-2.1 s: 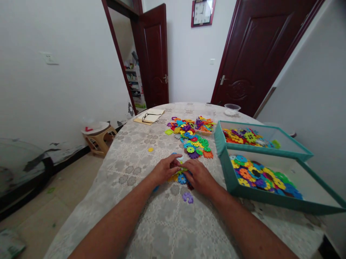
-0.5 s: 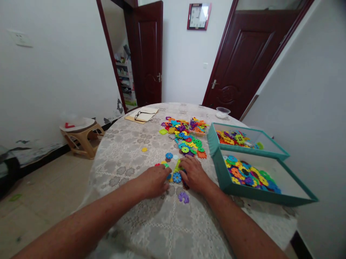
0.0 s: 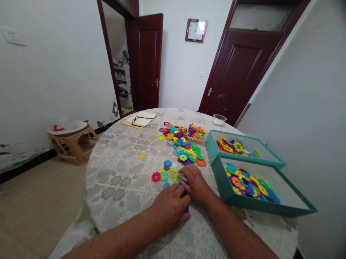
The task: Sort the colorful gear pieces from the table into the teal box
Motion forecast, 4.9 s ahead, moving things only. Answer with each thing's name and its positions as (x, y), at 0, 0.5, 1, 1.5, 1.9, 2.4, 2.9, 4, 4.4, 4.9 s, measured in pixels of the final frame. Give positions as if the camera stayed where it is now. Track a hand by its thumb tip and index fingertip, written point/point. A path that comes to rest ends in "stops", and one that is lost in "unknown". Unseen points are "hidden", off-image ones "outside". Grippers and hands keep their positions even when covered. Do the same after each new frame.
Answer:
lime triangular piece: (175, 175) (174, 175) (176, 167) (192, 136) hidden hidden hidden hidden hidden hidden
yellow round gear: hidden hidden (193, 182) (193, 182) (194, 180) (196, 180) (194, 178) (189, 179) (186, 180) (180, 178)
bunch of blue gears: (177, 182) (177, 182) (177, 182) (177, 182) (177, 182) (177, 182) (177, 182) (177, 182) (171, 178) (168, 177)
left hand: (188, 218)/(188, 204) (188, 212)/(186, 206) (188, 210)/(186, 206) (176, 189)/(177, 186) (165, 188)/(163, 175) (158, 183)/(157, 177) (158, 181)/(158, 176) (159, 181)/(161, 174) (164, 181)/(165, 171) (164, 182)/(164, 172)
right hand: (183, 181)/(179, 174) (180, 181)/(175, 171) (180, 168)/(185, 171) (195, 136)/(194, 131) (193, 182)/(190, 174) (196, 183)/(194, 178) (195, 179)/(196, 181) (191, 180)/(187, 172) (187, 181)/(187, 180) (182, 178)/(177, 170)

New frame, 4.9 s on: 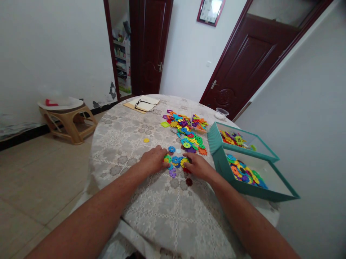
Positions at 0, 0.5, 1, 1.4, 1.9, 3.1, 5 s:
red round gear: hidden hidden hidden (159, 175) (159, 175) (159, 175) (166, 168)
yellow round gear: (184, 163) (182, 161) (176, 162) (196, 153) hidden hidden hidden
bunch of blue gears: (176, 160) (174, 163) (172, 160) (198, 151) hidden hidden hidden
green round gear: (168, 159) (170, 159) (173, 159) (176, 158) (169, 156) (177, 159) (175, 165)
left hand: (168, 165)/(168, 157) (167, 164)/(170, 155) (166, 163)/(169, 159) (167, 164)/(173, 156) (165, 160)/(168, 160) (171, 155)/(173, 158) (165, 169)/(170, 165)
right hand: (185, 163)/(181, 156) (183, 162)/(182, 161) (176, 164)/(175, 159) (194, 154)/(192, 151) (247, 152)/(248, 146) (179, 159)/(179, 159) (177, 167)/(177, 166)

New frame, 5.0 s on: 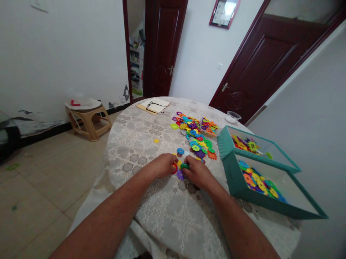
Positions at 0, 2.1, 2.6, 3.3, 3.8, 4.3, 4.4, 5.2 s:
light purple gear: (180, 175) (194, 154) hidden hidden hidden hidden hidden hidden
red round gear: (175, 168) (197, 162) hidden hidden hidden hidden hidden hidden
orange square gear: (212, 155) (212, 155) (212, 155) (212, 155) hidden hidden hidden (194, 175)
left hand: (173, 170)/(179, 166) (180, 153)/(187, 152) (178, 163)/(180, 156) (178, 165)/(182, 160) (181, 169)/(189, 165) (187, 177)/(193, 165) (189, 177)/(195, 163) (191, 173)/(198, 161)
right hand: (185, 169)/(186, 167) (198, 150)/(196, 152) (259, 156)/(259, 153) (196, 175)/(197, 171) (210, 159)/(208, 156) (200, 168)/(198, 165) (199, 170)/(196, 168) (198, 173)/(197, 172)

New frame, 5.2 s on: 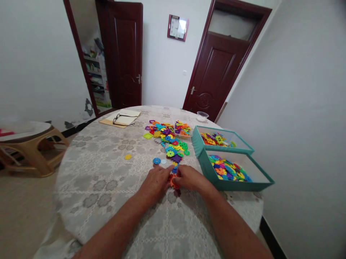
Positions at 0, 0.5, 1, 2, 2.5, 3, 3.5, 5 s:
red square gear: (172, 178) (172, 174) (206, 140) hidden hidden hidden hidden hidden
orange square gear: (174, 183) (172, 183) (204, 146) hidden hidden hidden hidden hidden
bunch of small yellow gears: hidden hidden (154, 179) (155, 179) (154, 180) (152, 180) (153, 182) (157, 170)
small yellow gear: (128, 157) (128, 157) (128, 157) (128, 157) (128, 157) (128, 157) (128, 157) (144, 163)
left hand: (170, 183)/(175, 168) (167, 182)/(175, 168) (144, 183)/(150, 169) (146, 185)/(151, 180) (145, 185)/(149, 179) (147, 181)/(150, 182) (149, 182)/(150, 181) (142, 165)/(146, 165)
right hand: (177, 181)/(176, 179) (174, 178)/(169, 176) (207, 142)/(204, 138) (163, 181)/(163, 178) (160, 177)/(158, 176) (157, 181)/(154, 177) (159, 182)/(154, 182) (158, 173)/(154, 165)

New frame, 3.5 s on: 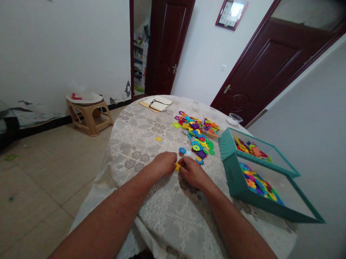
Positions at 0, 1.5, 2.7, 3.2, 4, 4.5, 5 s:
bunch of small yellow gears: (178, 167) (183, 157) hidden hidden hidden hidden hidden
small yellow gear: (158, 139) (173, 147) hidden hidden hidden hidden hidden
dark purple square gear: (202, 154) (202, 154) (202, 154) (200, 154) (198, 154) (199, 156) (195, 161)
orange ring piece: hidden hidden hidden hidden (191, 160) (191, 164) (188, 167)
lime round gear: (196, 147) (196, 147) (196, 147) (193, 148) (180, 149) stops
left hand: (174, 165)/(174, 165) (170, 149)/(173, 150) (177, 153)/(179, 153) (177, 157)/(181, 151) (178, 161)/(182, 157) (187, 168)/(187, 165) (184, 169)/(185, 168)
right hand: (183, 168)/(179, 167) (184, 160)/(181, 152) (254, 162)/(250, 155) (194, 154)/(194, 147) (204, 148)/(202, 154) (203, 149)/(200, 151) unknown

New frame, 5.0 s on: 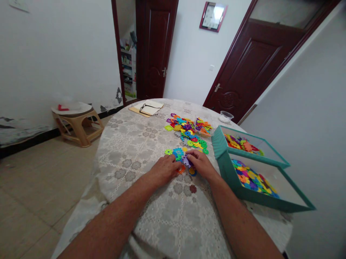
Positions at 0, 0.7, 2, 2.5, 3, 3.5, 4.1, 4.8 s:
dark purple square gear: (188, 163) (181, 173) (264, 164) hidden hidden hidden hidden hidden
orange ring piece: (182, 170) (173, 176) hidden (271, 178) stops
turquoise toothed piece: (178, 153) (178, 153) (178, 153) (178, 153) (178, 153) (183, 152) (242, 139) hidden
lime round gear: (169, 152) (169, 152) (169, 152) (172, 155) (173, 158) (173, 161) (170, 160) (172, 162)
left hand: (177, 173)/(179, 171) (170, 180)/(173, 182) (166, 154)/(168, 147) (171, 161)/(174, 157) (173, 165)/(175, 163) (171, 165)/(174, 159) (170, 164)/(174, 154) (172, 167)/(173, 160)

